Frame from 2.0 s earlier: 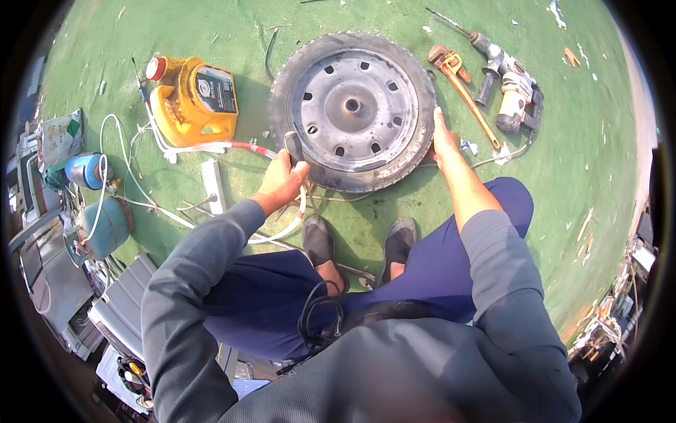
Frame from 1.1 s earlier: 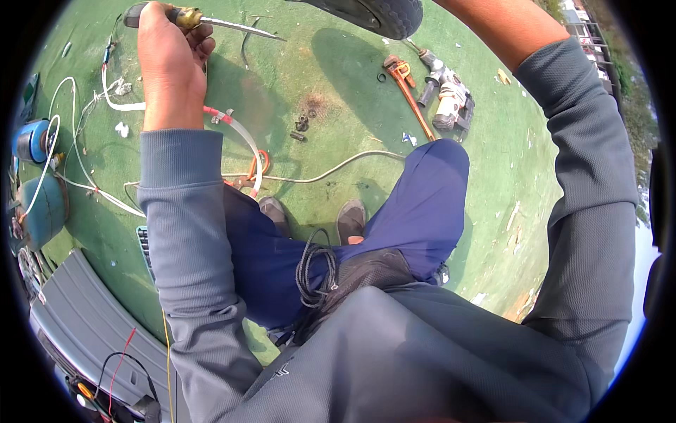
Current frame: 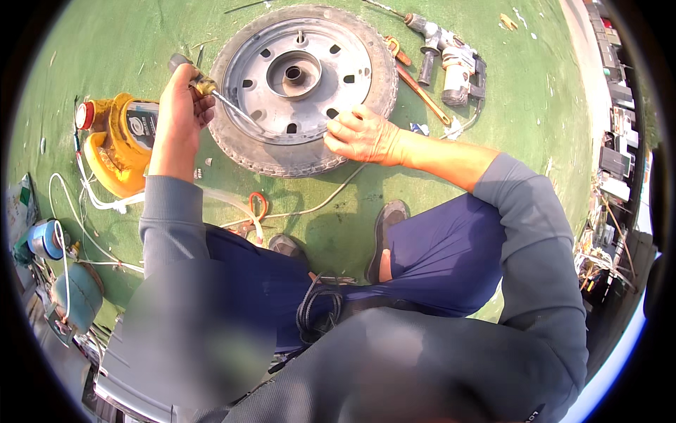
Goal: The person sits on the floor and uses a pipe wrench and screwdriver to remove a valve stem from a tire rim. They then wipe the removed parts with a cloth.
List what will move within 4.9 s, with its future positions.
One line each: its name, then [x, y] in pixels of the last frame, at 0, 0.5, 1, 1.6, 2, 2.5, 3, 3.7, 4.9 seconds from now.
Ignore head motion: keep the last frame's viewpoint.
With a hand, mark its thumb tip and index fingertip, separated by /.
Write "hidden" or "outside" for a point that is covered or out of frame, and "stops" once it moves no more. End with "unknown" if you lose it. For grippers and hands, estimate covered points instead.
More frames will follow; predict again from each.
black and yellow screwdriver: [211, 91] [257, 131] [258, 98] [254, 109] [263, 43] [292, 48] [307, 58] [319, 65] [280, 37]
orange pipe wrench: [414, 81] [414, 81] [414, 81] [407, 69] [433, 60] [469, 43] [455, 48] [411, 55] [441, 59]
left hand: [195, 70]/[204, 80] [255, 102]/[262, 113] [258, 77]/[253, 75] [236, 87]/[231, 88] [274, 46]/[260, 37] [296, 57]/[293, 44] [309, 68]/[308, 51] [318, 80]/[317, 66] [289, 41]/[286, 37]
right hand: [343, 146]/[328, 138] [337, 158]/[324, 149] [392, 102]/[395, 83] [408, 104]/[422, 93] [429, 88]/[435, 86] [444, 65]/[445, 81] [435, 81]/[435, 101] [396, 113]/[397, 122] [432, 105]/[422, 126]

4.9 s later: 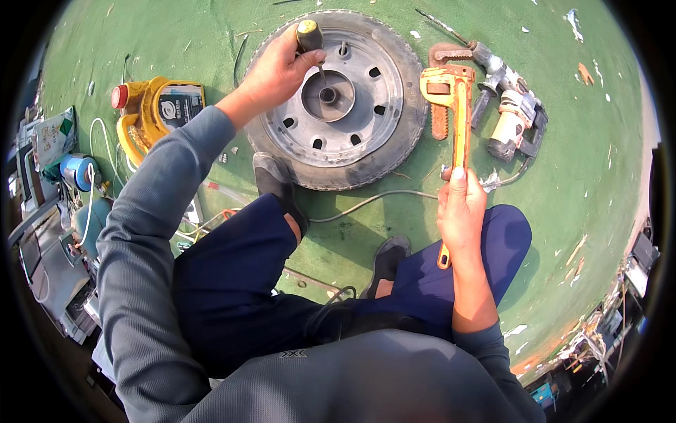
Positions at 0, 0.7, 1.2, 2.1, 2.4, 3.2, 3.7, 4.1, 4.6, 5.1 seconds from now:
black and yellow screwdriver: [314, 49] [352, 79] [356, 85] [299, 65] [311, 57] [310, 68] [308, 66] [307, 64] [313, 63] [329, 70]
orange pipe wrench: [459, 137] [454, 145] [490, 125] [449, 112] [441, 106] [398, 86] outside outside outside [259, 19]
left hand: [322, 56]/[321, 49] [347, 92]/[353, 76] [358, 98]/[356, 83] [320, 60]/[311, 65] [330, 59]/[315, 62] [317, 75]/[312, 67] [318, 76]/[312, 70] [317, 75]/[311, 69] [319, 76]/[314, 71] [332, 86]/[326, 69]
right hand: [459, 165]/[443, 182] [455, 178]/[437, 191] [441, 175]/[439, 182] [448, 159]/[437, 176] [447, 160]/[441, 172] [421, 138]/[428, 157] outside outside outside [314, 31]/[354, 42]

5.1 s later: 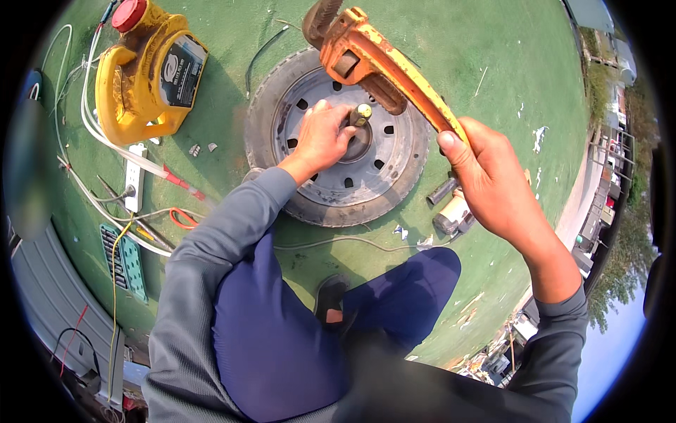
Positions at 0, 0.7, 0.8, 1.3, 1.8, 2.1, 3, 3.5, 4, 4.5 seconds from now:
black and yellow screwdriver: [358, 118] [335, 159] [340, 182] [360, 180] [369, 171] [355, 171] [355, 157] [357, 178] [374, 162] [372, 163]
orange pipe wrench: [404, 79] [460, 196] [458, 202] [451, 230] [442, 241] [409, 234] [410, 236] [404, 245] [426, 241] [424, 250]
left hand: [354, 134]/[356, 115] [332, 164]/[349, 149] [334, 183]/[351, 170] [348, 182]/[370, 175] [357, 172]/[378, 163] [346, 170]/[365, 159] [347, 160]/[365, 146] [346, 179]/[371, 167] [366, 168]/[379, 156] [366, 171]/[378, 156]
right hand: [442, 137]/[449, 156] [448, 235]/[432, 246] [445, 241]/[429, 251] [437, 263]/[421, 271] [419, 272]/[406, 278] [393, 260]/[387, 267] [390, 258]/[383, 263] [387, 266]/[379, 272] [402, 261]/[387, 264] [389, 261]/[382, 258]

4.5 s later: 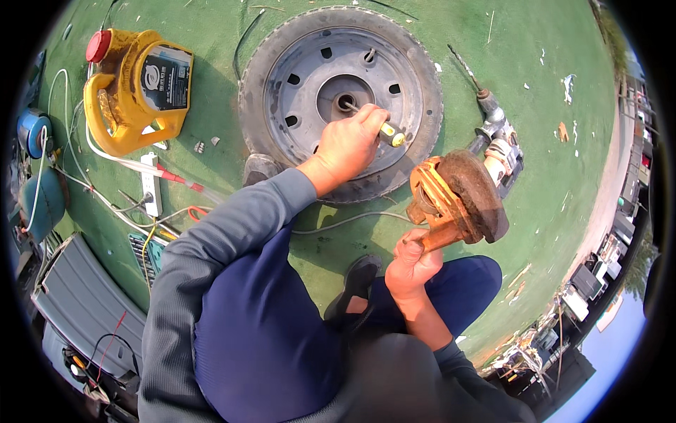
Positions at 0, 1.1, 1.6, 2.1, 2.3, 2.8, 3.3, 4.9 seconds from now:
orange pipe wrench: [449, 220] [427, 181] [461, 172] [446, 200] [507, 272] [423, 185] [438, 191] [415, 199]
right hand: [407, 236]/[402, 233] [414, 214]/[408, 226] [438, 207]/[422, 219] [423, 236]/[412, 246] [448, 253]/[431, 254] [422, 222]/[416, 240] [420, 219]/[411, 240] [400, 222]/[402, 237]

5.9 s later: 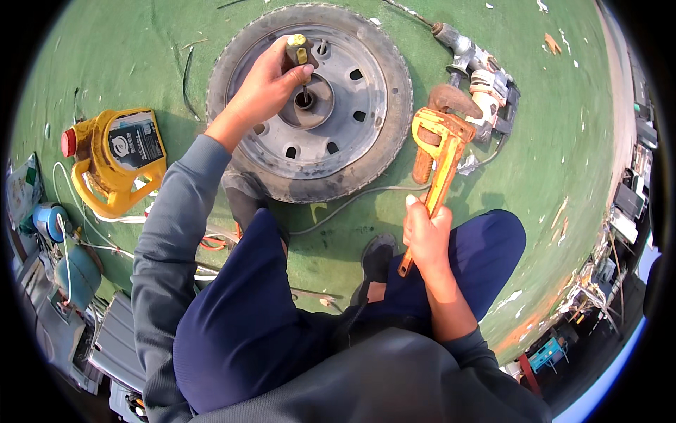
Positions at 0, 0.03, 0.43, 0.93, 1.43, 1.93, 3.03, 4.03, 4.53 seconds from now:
orange pipe wrench: [441, 171] [442, 173] [425, 138] [383, 49] [361, 44] outside [324, 16] [337, 25] [341, 34]
left hand: [312, 68]/[312, 49] [314, 70]/[314, 52] [323, 71]/[312, 63] [319, 74]/[315, 65] [317, 81]/[307, 66] [317, 79]/[308, 66] [320, 75]/[308, 61] [318, 72]/[309, 64] [314, 77]/[304, 70]
right hand: [410, 199]/[420, 216] [410, 198]/[420, 215] [406, 170]/[413, 182] [399, 92]/[406, 110] [382, 50]/[405, 69] outside/[371, 22] [323, 17]/[373, 38] [332, 6]/[373, 32] [342, 33]/[384, 57]

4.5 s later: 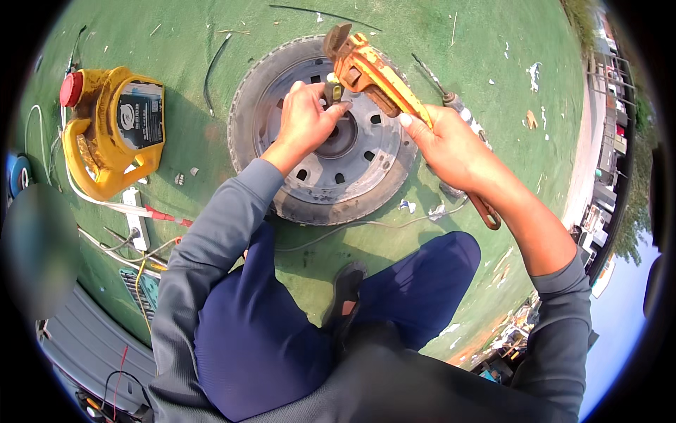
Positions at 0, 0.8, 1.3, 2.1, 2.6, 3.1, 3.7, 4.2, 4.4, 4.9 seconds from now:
black and yellow screwdriver: [334, 95] [305, 151] [309, 138] [308, 133] [310, 129] [302, 139] [314, 132] [305, 156] [315, 160] [342, 157]
orange pipe wrench: [407, 100] [442, 194] [355, 200] [327, 188] [331, 174] [304, 188] [391, 181] [433, 200] [423, 205] [401, 218]
left hand: [344, 113]/[334, 102] [313, 157]/[316, 137] [312, 150]/[318, 132] [310, 149]/[314, 132] [310, 145]/[319, 130] [310, 146]/[314, 128] [320, 141]/[321, 123] [316, 159]/[314, 143] [324, 159]/[328, 144] [338, 158]/[347, 141]
right hand: [413, 105]/[429, 129] [446, 207]/[442, 229] [383, 235]/[402, 230] [348, 223]/[370, 212] [361, 203]/[380, 192] [349, 227]/[369, 215] [400, 227]/[415, 233] [428, 236]/[429, 246] [421, 240]/[421, 250] [397, 247]/[400, 251]

